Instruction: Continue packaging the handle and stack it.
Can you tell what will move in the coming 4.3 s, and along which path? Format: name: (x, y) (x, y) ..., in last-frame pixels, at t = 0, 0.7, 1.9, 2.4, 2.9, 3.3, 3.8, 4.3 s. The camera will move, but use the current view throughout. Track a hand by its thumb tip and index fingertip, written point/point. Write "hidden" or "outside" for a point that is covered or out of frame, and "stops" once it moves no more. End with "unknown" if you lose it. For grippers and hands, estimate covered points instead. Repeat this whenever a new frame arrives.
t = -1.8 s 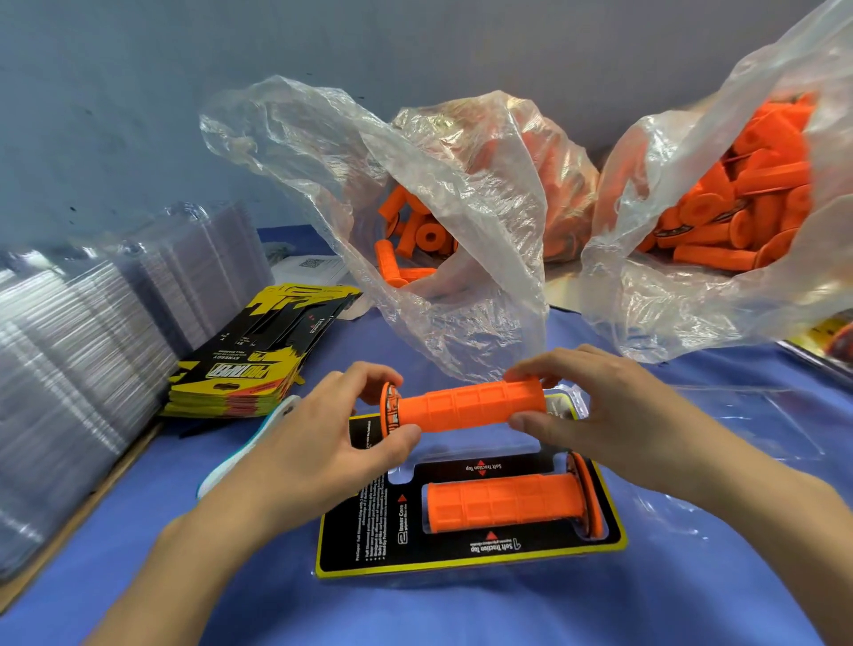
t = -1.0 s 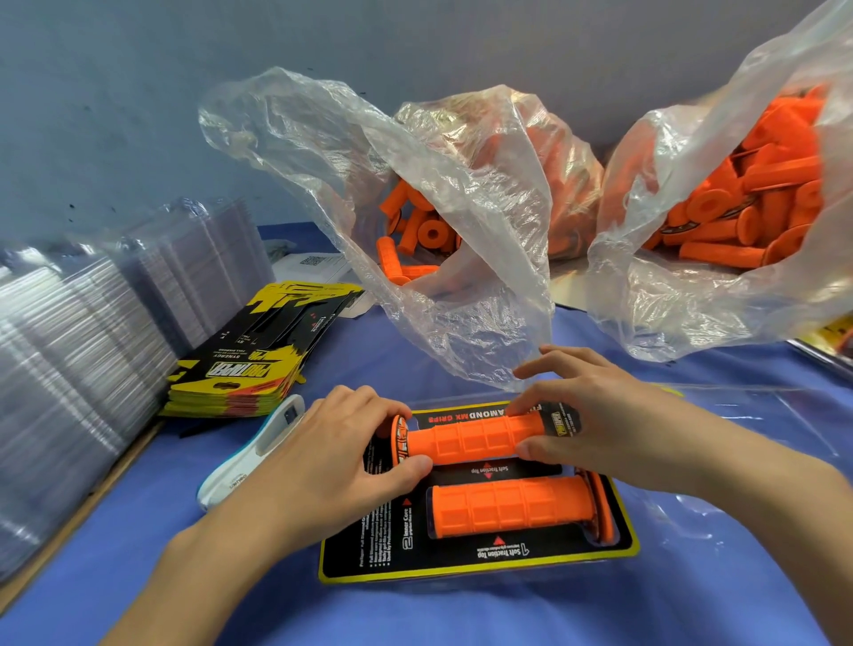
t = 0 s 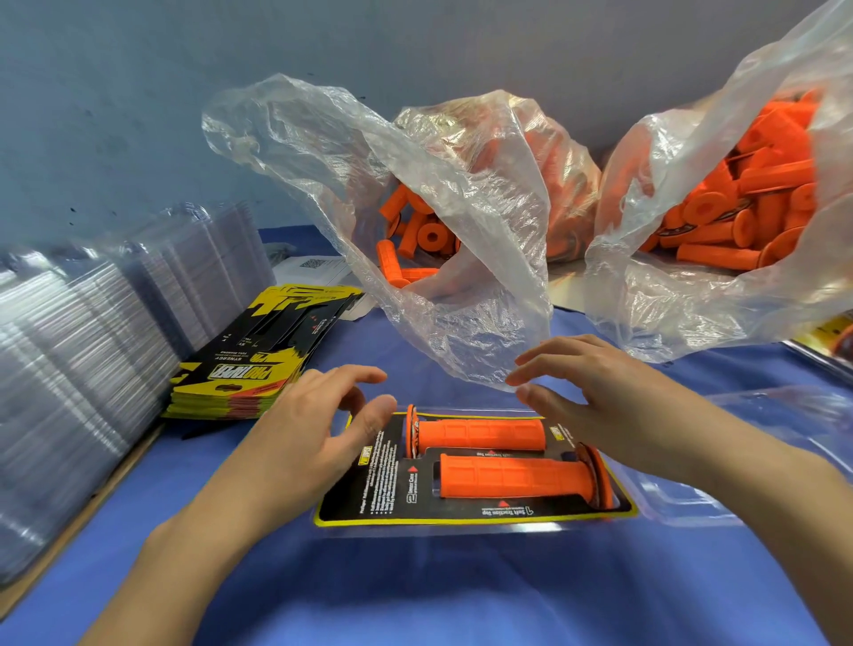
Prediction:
orange handlebar grip: (476, 434) (476, 434) (495, 423) (499, 424) (512, 420) (511, 419) (507, 415) (511, 412)
orange handlebar grip: (522, 477) (522, 477) (541, 483) (547, 481) (559, 479) (557, 471) (551, 473) (549, 461)
clear clamshell pack with black and yellow card: (473, 466) (473, 466) (495, 469) (497, 464) (511, 459) (503, 458) (500, 453) (503, 447)
left hand: (395, 401)/(391, 379) (339, 445)/(323, 435) (391, 458)/(401, 455) (393, 459)/(401, 439) (403, 460)/(407, 439) (384, 441)/(420, 456) (405, 463)/(410, 443) (508, 503)/(509, 486)
right hand: (522, 391)/(497, 383) (440, 552)/(448, 530) (801, 520)/(813, 505) (695, 464)/(747, 426) (609, 494)/(576, 469) (598, 510)/(586, 496) (569, 503)/(557, 496) (585, 525)/(556, 501)

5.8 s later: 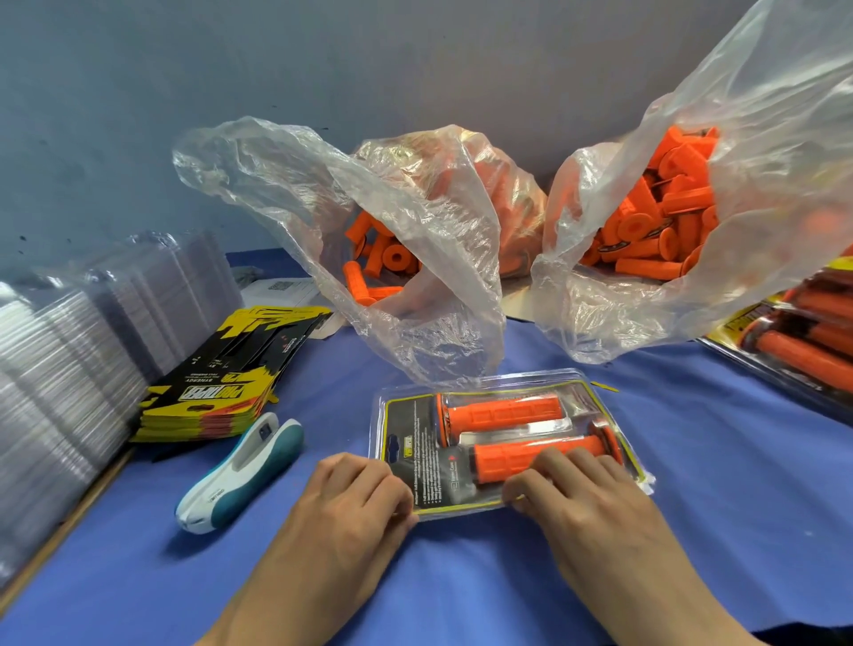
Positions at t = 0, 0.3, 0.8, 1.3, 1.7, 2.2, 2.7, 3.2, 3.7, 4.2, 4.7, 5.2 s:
orange handlebar grip: (501, 414) (484, 416) (518, 415) (432, 435) (452, 422) (452, 436) (440, 451) (428, 455) (475, 470) (437, 454) stops
orange handlebar grip: (540, 456) (517, 460) (561, 452) (491, 422) (507, 414) (495, 405) (464, 407) (435, 414) (455, 421) (434, 408) (428, 407) (433, 413)
clear clamshell pack with black and yellow card: (503, 442) (483, 440) (524, 445) (452, 464) (477, 456) (487, 451) (482, 455) (462, 449) (499, 459) (464, 447) stops
white and teal stapler: (239, 473) (239, 473) (239, 473) (239, 473) (239, 473) (239, 473) (239, 473) (239, 473) (239, 473) (267, 451) (255, 511) (460, 602)
left hand: (412, 507)/(396, 514) (473, 498)/(460, 502) (444, 492)/(431, 509) (486, 528)/(494, 577) (446, 519)/(425, 547) (466, 528)/(454, 553) (494, 522)/(469, 552) (496, 503)/(481, 535) (394, 487)/(385, 498) (310, 453)/(270, 427) (286, 451)/(291, 501) (513, 521)/(533, 573)
right hand: (537, 496)/(524, 502) (499, 504)/(492, 510) (572, 470)/(564, 491) (519, 511)/(510, 517) (556, 548)/(543, 538) (572, 509)/(544, 526) (567, 522)/(548, 544) (523, 527)/(533, 542) (621, 500)/(624, 520) (562, 522)/(562, 533) (547, 518)/(554, 527) (547, 526)/(548, 531)

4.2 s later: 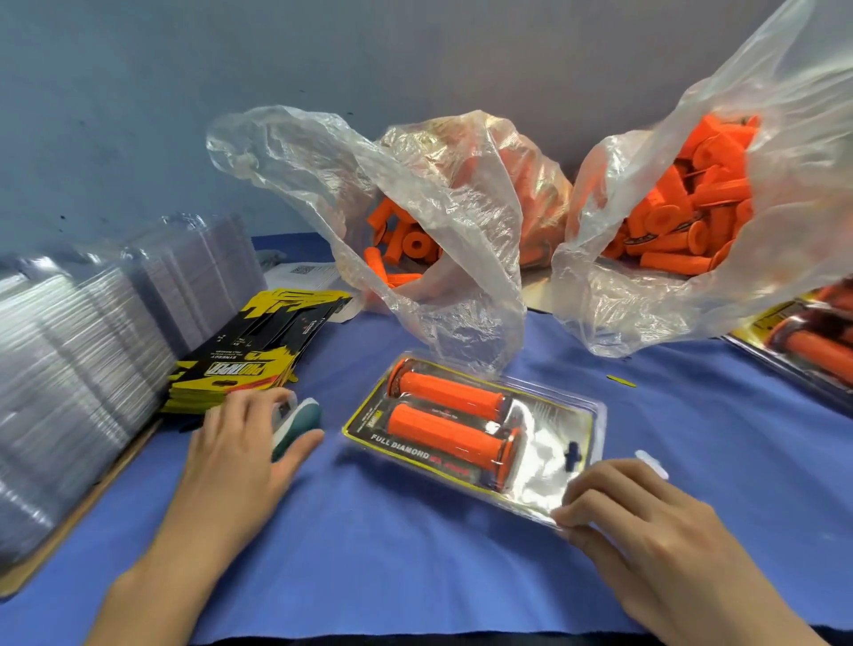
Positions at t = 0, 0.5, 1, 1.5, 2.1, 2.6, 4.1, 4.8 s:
white and teal stapler: (287, 426) (275, 481) (473, 583) (502, 552) (507, 564) (507, 563) (484, 572) (251, 458)
left hand: (327, 430)/(290, 403) (305, 426)/(308, 474) (521, 503)/(539, 556) (532, 478)/(543, 544) (540, 484)/(545, 553) (544, 487)/(550, 544) (528, 511)/(542, 558) (345, 438)/(323, 392)
right hand: (570, 508)/(570, 520) (555, 504)/(562, 513) (555, 512)/(556, 516) (552, 510)/(552, 514) (548, 512)/(551, 517) (545, 519)/(548, 517) (538, 522)/(530, 440) (559, 490)/(548, 488)

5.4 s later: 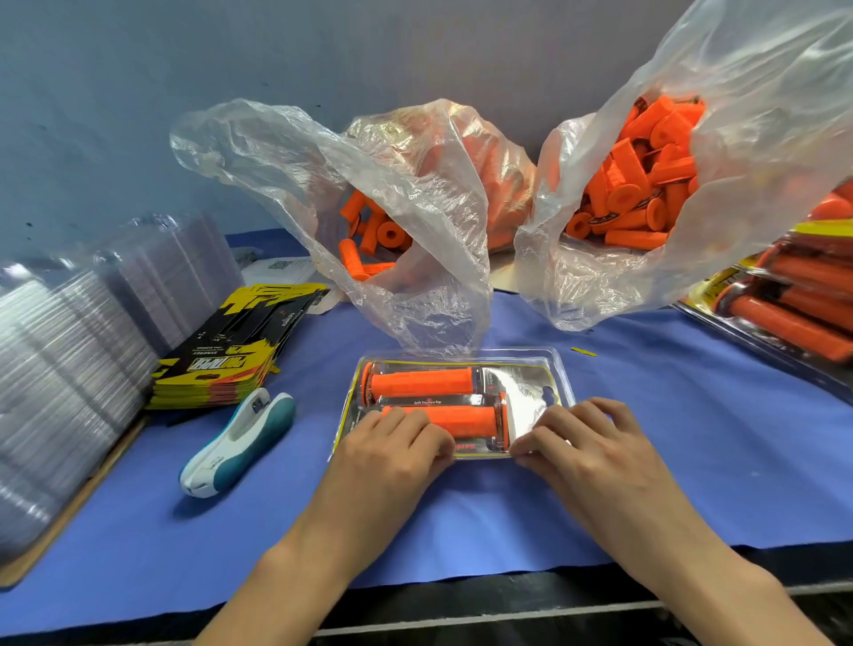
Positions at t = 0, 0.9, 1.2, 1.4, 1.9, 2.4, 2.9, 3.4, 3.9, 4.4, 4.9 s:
orange handlebar grip: (446, 421) (491, 446) (500, 430) (483, 414) (485, 399) (486, 384) stops
orange handlebar grip: (418, 384) (426, 457) (462, 480) (456, 457) (462, 444) (469, 424) (475, 408) (472, 425) stops
clear clamshell pack with black and yellow card: (453, 405) (465, 452) (477, 453) (467, 436) (470, 423) (473, 406) (465, 397) stops
white and teal stapler: (237, 444) (237, 444) (237, 444) (237, 444) (237, 444) (237, 444) (237, 444) (237, 444) (269, 412) (385, 509) (407, 503)
left hand: (445, 445)/(439, 456) (399, 449)/(401, 442) (447, 509)/(456, 513) (445, 482)/(460, 497) (380, 406)/(388, 420) (366, 386)/(375, 408) (396, 400)/(390, 372) (453, 458)/(444, 450) (312, 416)/(276, 401) (430, 437)/(445, 501) (450, 428)/(465, 510)
right hand: (527, 441)/(529, 450) (542, 463)/(534, 473) (551, 437)/(513, 433) (460, 590)/(459, 532) (477, 508)/(477, 515) (497, 472)/(490, 474) (488, 455)/(478, 443) (479, 463)/(470, 452) stops

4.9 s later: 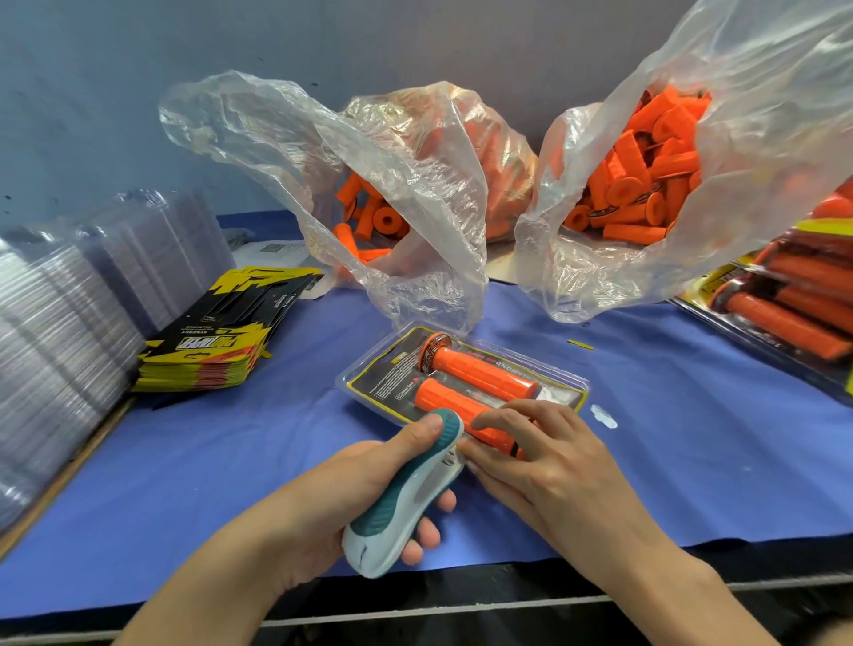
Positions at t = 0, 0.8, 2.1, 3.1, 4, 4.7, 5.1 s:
orange handlebar grip: (481, 372) (482, 372) (480, 375) (480, 369) (447, 381) (448, 375) (447, 373)
orange handlebar grip: (467, 410) (467, 408) (457, 410) (468, 405) (409, 412) (408, 399) (403, 390)
clear clamshell pack with black and yellow card: (461, 389) (468, 390) (469, 395) (462, 386) (424, 393) (427, 381) (425, 375)
white and teal stapler: (404, 491) (414, 485) (414, 504) (218, 435) stops
left hand: (448, 416)/(460, 499) (459, 417)/(475, 471) (463, 423)/(472, 484) (432, 447)/(434, 409) (424, 472)/(417, 440) (433, 456)/(429, 453) (417, 454)/(423, 449)
right hand: (477, 450)/(470, 446) (479, 452)/(471, 442) (470, 457)/(464, 424) (480, 444)/(486, 445) (496, 450)/(494, 439) (457, 448)/(461, 450) (464, 445)/(452, 446)

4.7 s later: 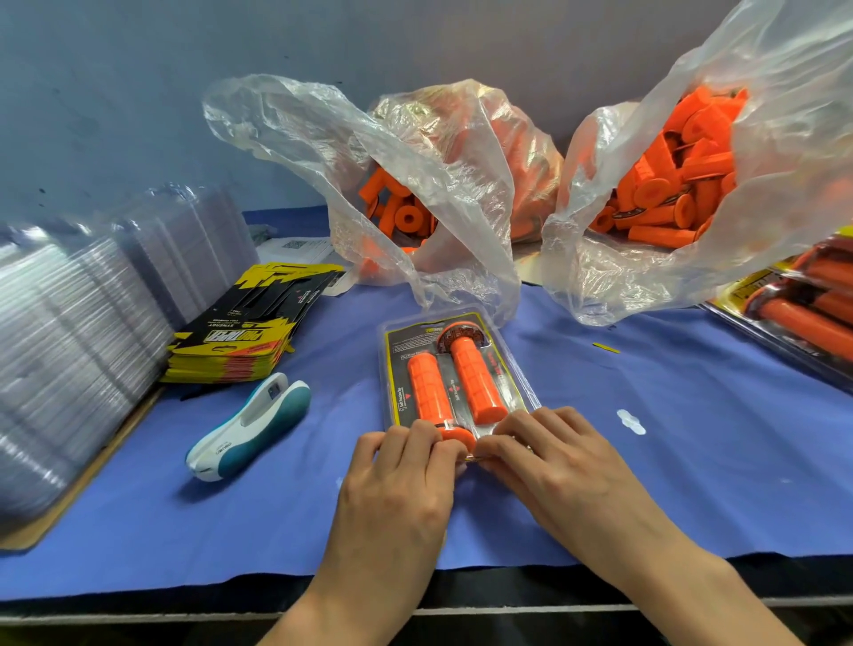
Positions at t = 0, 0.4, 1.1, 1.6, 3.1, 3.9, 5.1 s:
orange handlebar grip: (435, 398) (429, 389) (430, 389) (432, 395) (445, 404) (449, 415) (447, 411)
clear clamshell pack with black and yellow card: (454, 381) (452, 374) (451, 374) (455, 377) (467, 384) (469, 394) (466, 391)
left hand: (460, 456)/(455, 453) (442, 454)/(448, 449) (439, 446)/(434, 442) (432, 445)/(400, 449) (446, 463)/(416, 463) (457, 490)/(449, 485) (464, 476)/(445, 479)
right hand: (484, 449)/(487, 451) (490, 446)/(478, 446) (475, 441)/(478, 445) (477, 434)/(485, 439) (474, 469)/(472, 464) (463, 476)/(473, 480) (482, 472)/(476, 479)

